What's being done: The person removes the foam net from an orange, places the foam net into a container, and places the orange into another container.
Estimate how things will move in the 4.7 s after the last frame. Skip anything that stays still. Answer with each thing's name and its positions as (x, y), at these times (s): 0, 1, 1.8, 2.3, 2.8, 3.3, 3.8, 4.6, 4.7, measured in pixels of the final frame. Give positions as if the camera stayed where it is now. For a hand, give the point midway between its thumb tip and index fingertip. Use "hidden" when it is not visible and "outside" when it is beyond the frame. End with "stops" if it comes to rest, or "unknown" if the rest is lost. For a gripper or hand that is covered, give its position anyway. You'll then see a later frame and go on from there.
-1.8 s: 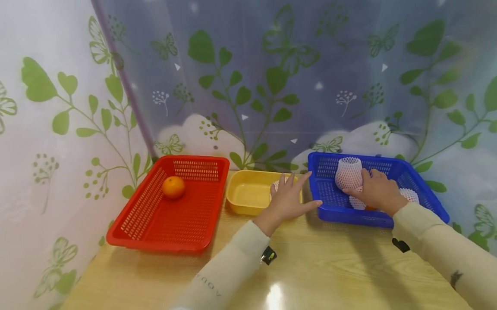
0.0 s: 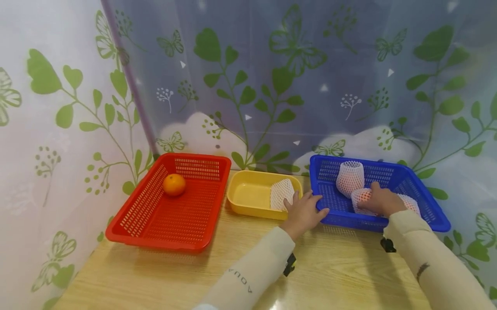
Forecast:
orange: (368, 201) (365, 189) (339, 198) (313, 200) (289, 219) (280, 235) (276, 248) (274, 252) (273, 252)
white foam net: (363, 201) (361, 192) (336, 200) (312, 202) (287, 223) (278, 240) (273, 252) (272, 256) (271, 256)
left hand: (320, 199) (321, 199) (320, 186) (307, 193) (284, 210) (277, 227) (273, 238) stops
right hand: (359, 194) (360, 185) (337, 196) (312, 204) (302, 211) (286, 228) (280, 241) stops

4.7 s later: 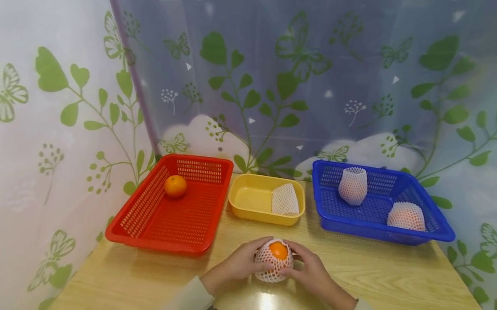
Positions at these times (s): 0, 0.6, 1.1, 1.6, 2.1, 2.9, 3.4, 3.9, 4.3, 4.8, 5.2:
right hand: (279, 248) (275, 243) (277, 245) (275, 241) (273, 240) (276, 238) (278, 237) (274, 242) stops

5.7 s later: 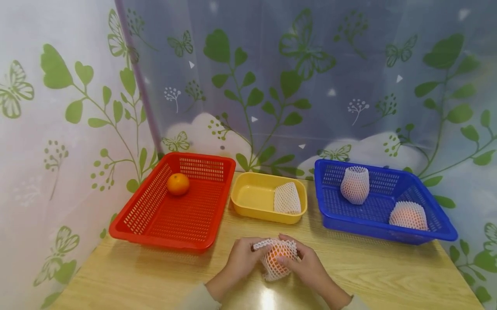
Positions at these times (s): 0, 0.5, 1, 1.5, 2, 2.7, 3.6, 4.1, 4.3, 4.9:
left hand: (271, 240) (272, 244) (273, 243) (271, 244) (272, 241) (276, 242) (273, 244) (275, 242) (279, 247) (277, 248)

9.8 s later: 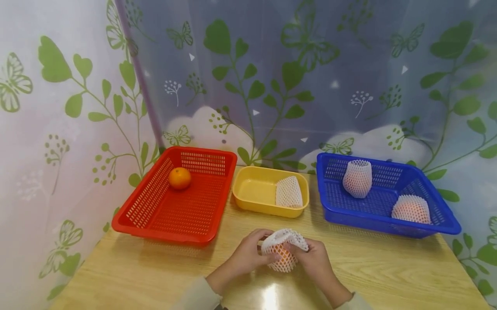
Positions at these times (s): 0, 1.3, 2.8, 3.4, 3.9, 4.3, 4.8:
white foam net: (283, 248) (281, 246) (282, 241) (284, 240) (285, 238) (285, 236) (284, 233)

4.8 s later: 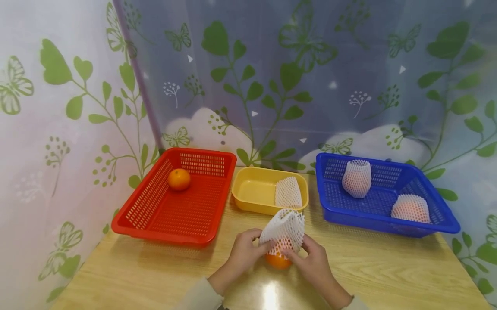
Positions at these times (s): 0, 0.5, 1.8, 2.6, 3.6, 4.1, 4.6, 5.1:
orange: (280, 253) (280, 251) (278, 252) (278, 253) (278, 253) (278, 253) (275, 255) (261, 252)
white foam net: (283, 233) (284, 234) (282, 195) (278, 183) (280, 187) stops
left hand: (273, 235) (281, 241) (281, 244) (280, 245) (279, 245) (279, 244) (275, 248) (265, 242)
right hand: (283, 237) (283, 236) (285, 198) (283, 183) (287, 182) (288, 180) (278, 181) (264, 181)

